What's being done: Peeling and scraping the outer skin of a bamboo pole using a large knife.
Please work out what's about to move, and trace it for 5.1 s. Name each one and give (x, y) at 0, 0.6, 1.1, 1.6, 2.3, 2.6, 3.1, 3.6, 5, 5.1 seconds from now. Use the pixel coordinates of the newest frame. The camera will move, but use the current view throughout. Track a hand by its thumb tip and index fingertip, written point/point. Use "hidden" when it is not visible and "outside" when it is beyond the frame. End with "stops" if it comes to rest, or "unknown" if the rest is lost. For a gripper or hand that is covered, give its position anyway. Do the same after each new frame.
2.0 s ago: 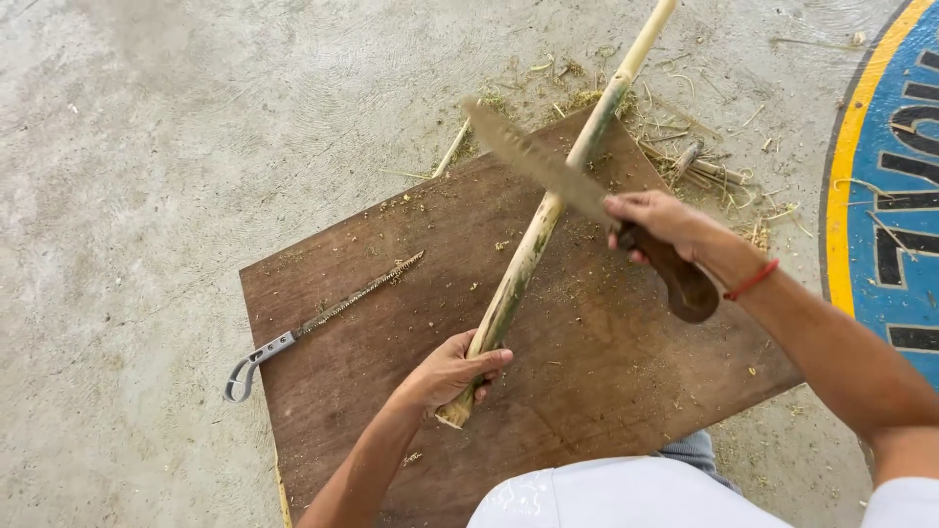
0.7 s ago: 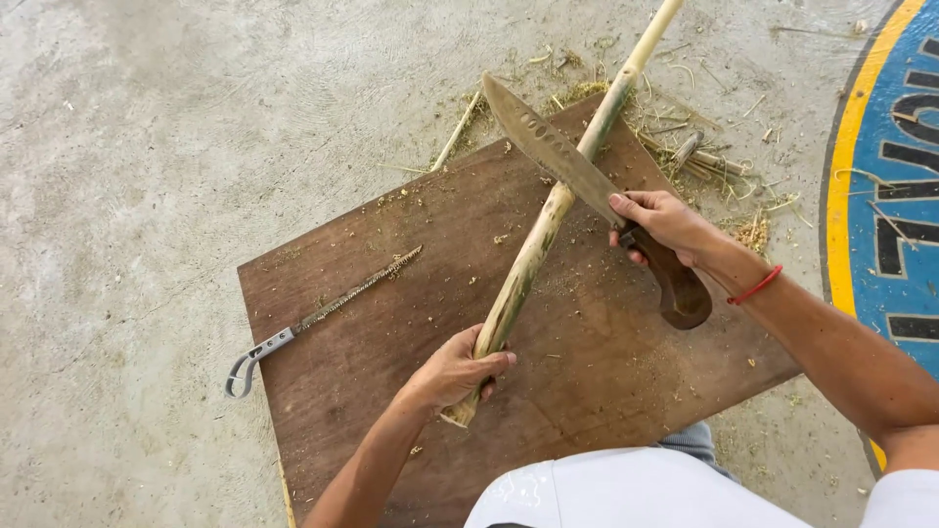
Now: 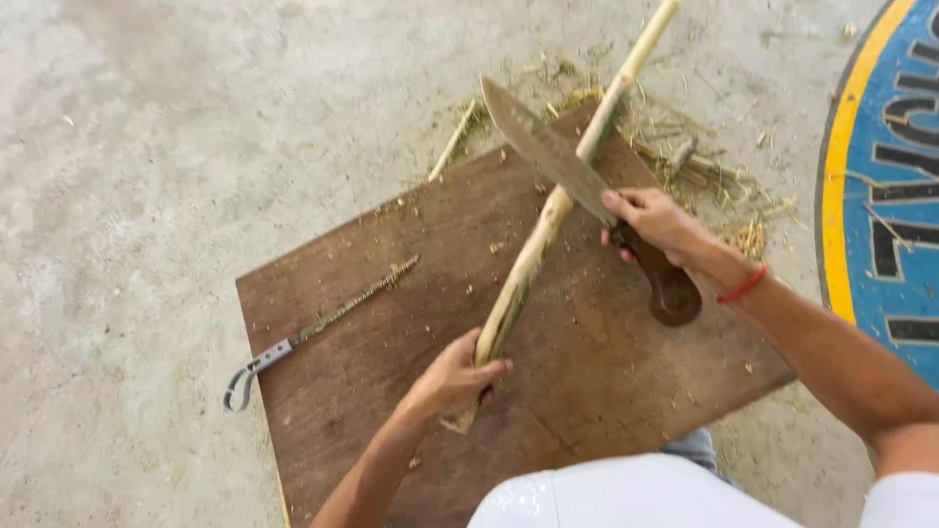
partly peeled bamboo pole: (556, 207) (552, 208) (554, 210) (551, 207) (560, 198) (556, 198) (553, 203) (547, 202) (546, 197) (550, 188)
large knife with wooden handle: (588, 191) (571, 211) (581, 202) (573, 201) (577, 181) (585, 182) (577, 179) (566, 196) (572, 182) (583, 161)
left hand: (510, 363)/(502, 344) (507, 358)/(502, 351) (508, 348)/(499, 347) (504, 349)/(499, 350) (512, 347)/(503, 348) (490, 334)/(498, 334) (491, 339)/(496, 339) (491, 334)/(496, 336) (470, 320)/(493, 331) (464, 315)/(491, 326)
right hand: (607, 195)/(595, 204) (591, 225)/(584, 239) (601, 204)/(603, 222) (594, 198)/(595, 217) (588, 195)/(587, 212) (598, 191)/(598, 209) (593, 193)/(594, 210) (586, 196)/(585, 217) (591, 186)/(591, 205) (592, 188)/(590, 206)

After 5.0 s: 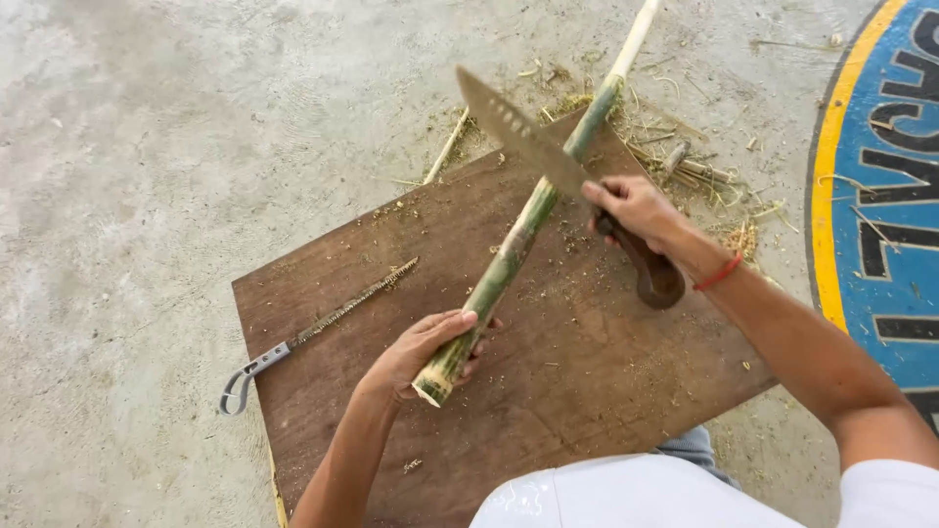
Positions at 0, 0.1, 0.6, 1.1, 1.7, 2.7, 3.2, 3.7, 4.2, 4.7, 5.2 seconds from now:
partly peeled bamboo pole: (544, 192) (549, 183) (551, 186) (545, 187) (542, 195) (550, 185) (551, 188) (555, 185) (553, 189) (551, 205) (545, 220)
large knife with wooden handle: (569, 177) (581, 157) (584, 156) (564, 174) (553, 192) (574, 163) (578, 157) (549, 203) (570, 174) (566, 199) (644, 86)
left hand: (470, 316)/(493, 327) (464, 311)/(491, 322) (475, 323)/(486, 325) (461, 306)/(493, 318) (448, 301)/(495, 308) (449, 304)/(497, 315) (453, 307)/(497, 321) (460, 306)/(496, 320) (449, 307)/(490, 321) (459, 365)/(462, 356) (465, 364)/(450, 361)
right hand: (589, 181)/(589, 201) (590, 183)/(588, 202) (588, 184)/(586, 201) (587, 192)/(580, 206) (576, 200)/(575, 220) (592, 173)/(584, 190) (589, 178)/(583, 198) (574, 203)/(568, 215) (588, 177)/(579, 198) (601, 221)/(595, 226) (663, 105)/(673, 123)

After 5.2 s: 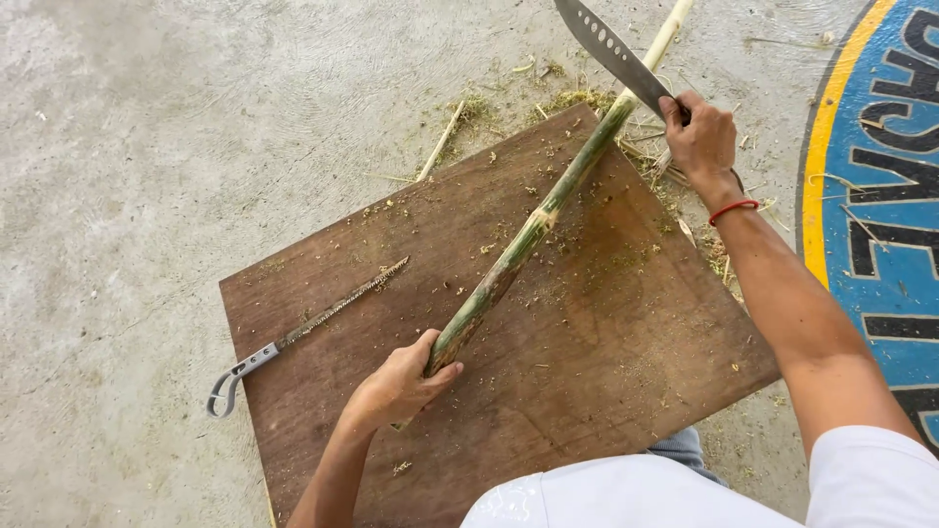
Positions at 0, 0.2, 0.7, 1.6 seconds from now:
partly peeled bamboo pole: (543, 219) (545, 215) (534, 213) (514, 238)
large knife with wooden handle: (643, 84) (640, 88) (592, 162) (686, 55)
left hand: (462, 364)/(447, 360) (454, 358)/(436, 359) (436, 356)/(421, 335) (388, 386)/(390, 368)
right hand: (662, 104)/(670, 121) (658, 106)/(667, 119) (598, 183)/(613, 186) (692, 74)/(703, 82)

